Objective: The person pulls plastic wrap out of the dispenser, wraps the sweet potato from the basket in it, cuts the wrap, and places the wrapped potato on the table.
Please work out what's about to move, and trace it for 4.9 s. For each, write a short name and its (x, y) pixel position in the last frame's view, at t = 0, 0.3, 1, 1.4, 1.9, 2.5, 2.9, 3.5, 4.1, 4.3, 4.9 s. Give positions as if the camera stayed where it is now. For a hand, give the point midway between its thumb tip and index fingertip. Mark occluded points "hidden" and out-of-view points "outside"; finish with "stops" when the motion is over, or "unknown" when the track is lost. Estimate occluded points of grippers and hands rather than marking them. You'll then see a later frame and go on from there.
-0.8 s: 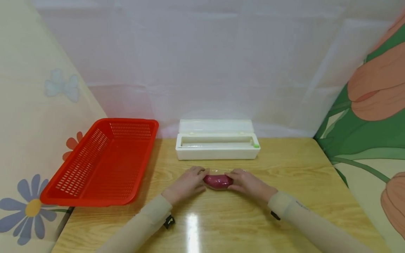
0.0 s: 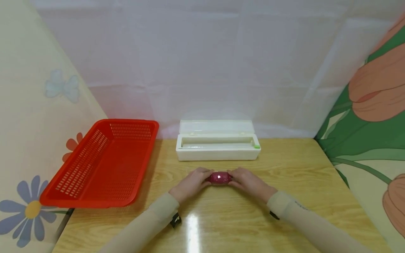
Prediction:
left hand: (207, 178) (205, 176) (204, 173) (203, 169) (203, 173) (201, 181) (200, 178) (200, 179) (199, 184) (198, 186) (195, 192)
right hand: (220, 178) (221, 176) (223, 175) (222, 172) (221, 176) (220, 182) (222, 179) (221, 179) (222, 188) (219, 186) (214, 186)

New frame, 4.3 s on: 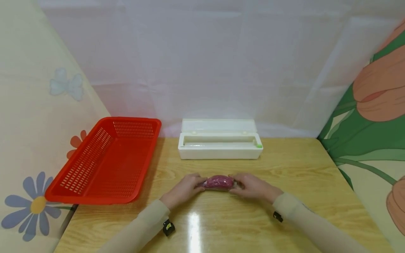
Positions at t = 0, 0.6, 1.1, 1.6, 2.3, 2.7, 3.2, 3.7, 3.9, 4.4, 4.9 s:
left hand: (200, 185) (196, 190) (196, 190) (196, 187) (198, 185) (200, 180) (204, 183) (207, 178) (208, 177) (212, 175) (211, 173)

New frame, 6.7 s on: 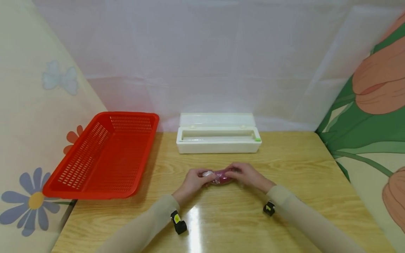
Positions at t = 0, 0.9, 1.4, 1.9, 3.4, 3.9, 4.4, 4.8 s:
right hand: (219, 172) (227, 174) (227, 164) (227, 172) (222, 177) (218, 179) (218, 175) (215, 174)

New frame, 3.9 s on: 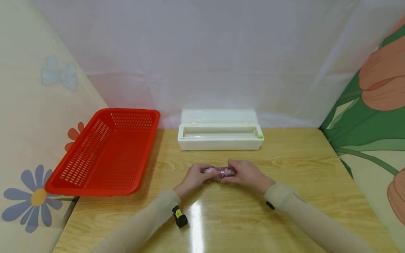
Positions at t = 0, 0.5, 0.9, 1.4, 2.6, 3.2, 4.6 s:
left hand: (210, 171) (208, 170) (211, 171) (213, 172) (209, 168) (210, 171) (209, 180)

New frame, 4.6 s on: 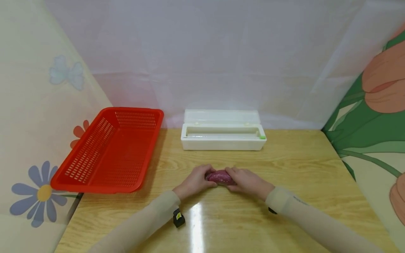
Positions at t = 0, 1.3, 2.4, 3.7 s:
purple sweet potato in plastic wrap: (221, 177) (223, 174) (230, 176) (299, 151)
left hand: (211, 180) (213, 175) (215, 180) (185, 173)
right hand: (219, 180) (220, 176) (226, 167) (293, 147)

